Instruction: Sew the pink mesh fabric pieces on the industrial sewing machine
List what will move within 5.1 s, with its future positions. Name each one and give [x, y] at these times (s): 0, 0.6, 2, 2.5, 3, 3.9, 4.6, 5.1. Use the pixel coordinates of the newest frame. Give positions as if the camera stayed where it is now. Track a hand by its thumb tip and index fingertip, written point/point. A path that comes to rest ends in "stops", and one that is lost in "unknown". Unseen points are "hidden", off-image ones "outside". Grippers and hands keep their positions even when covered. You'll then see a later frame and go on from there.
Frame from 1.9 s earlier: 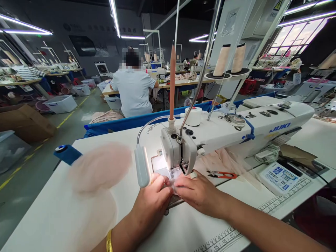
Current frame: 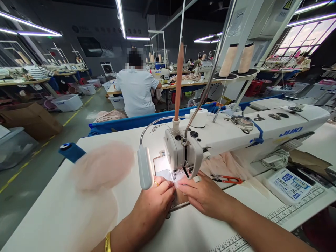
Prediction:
sheer pink mesh piece: [176, 183] [174, 177] [151, 169] [96, 239] [95, 172] [102, 166] stops
sheer pink mesh piece: [93, 219] [93, 219] [93, 219] [93, 219] [93, 219] [172, 201] [182, 196] [186, 189]
left hand: [169, 190]/[176, 194] [169, 183]/[173, 186] [147, 174]/[140, 178] outside [56, 169]/[65, 160] unknown
right hand: [189, 192]/[181, 192] [187, 185]/[178, 183] [180, 212]/[170, 213] outside/[85, 230] [100, 154]/[110, 158] [188, 209]/[180, 207] [231, 175]/[226, 177] [230, 165]/[224, 164]

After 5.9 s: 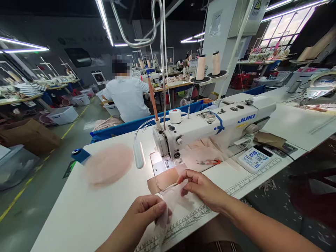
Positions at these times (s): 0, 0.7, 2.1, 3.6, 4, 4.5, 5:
sheer pink mesh piece: [174, 203] [164, 198] [165, 185] [166, 185] [169, 184] [171, 182] [170, 176]
left hand: [169, 200]/[164, 223] [171, 188]/[163, 195] [168, 177]/[162, 181] [167, 177]/[165, 183] [164, 174]/[169, 178] [166, 176]/[170, 176] [166, 176]/[170, 172]
right hand: [180, 185]/[180, 183] [165, 189]/[173, 187] [168, 176]/[170, 180] [169, 174]/[172, 178] [172, 170]/[171, 173] [175, 171]/[170, 175] [175, 165]/[170, 167]

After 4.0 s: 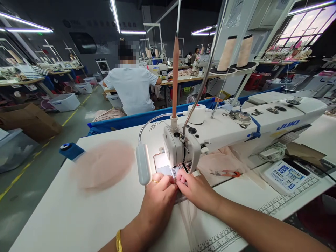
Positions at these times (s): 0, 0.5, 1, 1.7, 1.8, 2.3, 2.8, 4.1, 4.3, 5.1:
sheer pink mesh piece: [181, 204] [184, 202] [183, 193] [181, 189] [182, 188] [182, 186] [179, 179] [180, 187] [180, 186] [177, 178]
left hand: [172, 184]/[177, 190] [174, 188]/[178, 187] [174, 186]/[178, 180] [168, 202]/[172, 207] [167, 195]/[170, 202] [170, 192]/[173, 199] [171, 187]/[172, 195] [171, 194]/[178, 203] [171, 189]/[176, 198] [172, 183]/[173, 190]
right hand: [180, 179]/[179, 183] [185, 181]/[178, 185] [185, 173]/[178, 175] [192, 192]/[193, 198] [192, 187]/[192, 194] [194, 189]/[196, 199] [189, 172]/[188, 178] [187, 191]/[194, 197] [187, 186]/[191, 191] [184, 173]/[181, 181]

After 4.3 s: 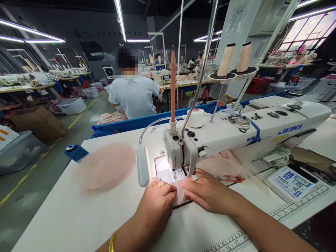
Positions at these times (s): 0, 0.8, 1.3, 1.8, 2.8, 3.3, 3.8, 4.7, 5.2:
sheer pink mesh piece: [180, 190] [177, 181] [180, 193] [180, 191] [179, 189] [177, 184] [177, 180] [178, 191] [181, 193]
left hand: [170, 193]/[176, 202] [172, 187]/[173, 194] [178, 201]/[180, 209] [175, 197]/[177, 206] [167, 197]/[169, 209] [168, 189]/[175, 194] unknown
right hand: [187, 190]/[191, 195] [184, 177]/[181, 185] [183, 206]/[191, 205] [183, 206]/[190, 200] [183, 197]/[186, 199] [183, 191]/[184, 190] [183, 187]/[179, 179] [191, 192]/[191, 198] [192, 190]/[188, 194]

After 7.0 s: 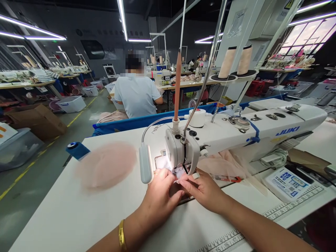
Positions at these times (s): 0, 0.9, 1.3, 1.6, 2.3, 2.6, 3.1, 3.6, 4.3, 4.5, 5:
sheer pink mesh piece: [177, 180] [178, 186] [177, 186] [178, 184] [176, 180] [174, 175] [168, 184] [156, 200] [170, 205] [170, 202] [175, 198]
left hand: [179, 190]/[177, 188] [175, 196]/[181, 204] [175, 196]/[178, 206] [171, 190]/[178, 196] [169, 186]/[177, 190] [170, 182]/[175, 183] [163, 186]/[160, 194] [151, 191]/[143, 204] [161, 193]/[159, 197] [169, 191]/[165, 193] [173, 188]/[168, 192]
right hand: [184, 179]/[182, 187] [186, 198]/[192, 204] [186, 195]/[192, 201] [186, 187]/[188, 193] [189, 186]/[183, 190] [188, 181]/[179, 179] [185, 188]/[175, 188] [170, 206]/[158, 196] [178, 203]/[173, 193] [175, 197]/[172, 189] [182, 187]/[177, 186]

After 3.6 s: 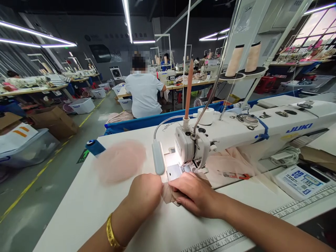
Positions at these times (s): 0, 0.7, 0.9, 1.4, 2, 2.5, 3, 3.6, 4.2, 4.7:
sheer pink mesh piece: [167, 193] [180, 196] [181, 194] [184, 191] [184, 192] [185, 192] [185, 192] [184, 193] [186, 194] [188, 191]
left hand: [162, 185]/[155, 195] [171, 186]/[170, 189] [179, 184]/[176, 186] [182, 181]/[178, 185] [187, 180]/[184, 188] [186, 183]/[183, 189] [190, 184]/[181, 188] [190, 185]/[186, 185] [181, 180]/[178, 187] [180, 182]/[186, 186]
right hand: [180, 198]/[168, 188] [188, 195]/[183, 186] [184, 190]/[182, 183] [191, 181]/[186, 181] [186, 183]/[186, 182] [190, 179]/[192, 187] [189, 181]/[192, 189] [187, 182]/[190, 188] [190, 180]/[191, 185] [191, 179]/[187, 184]

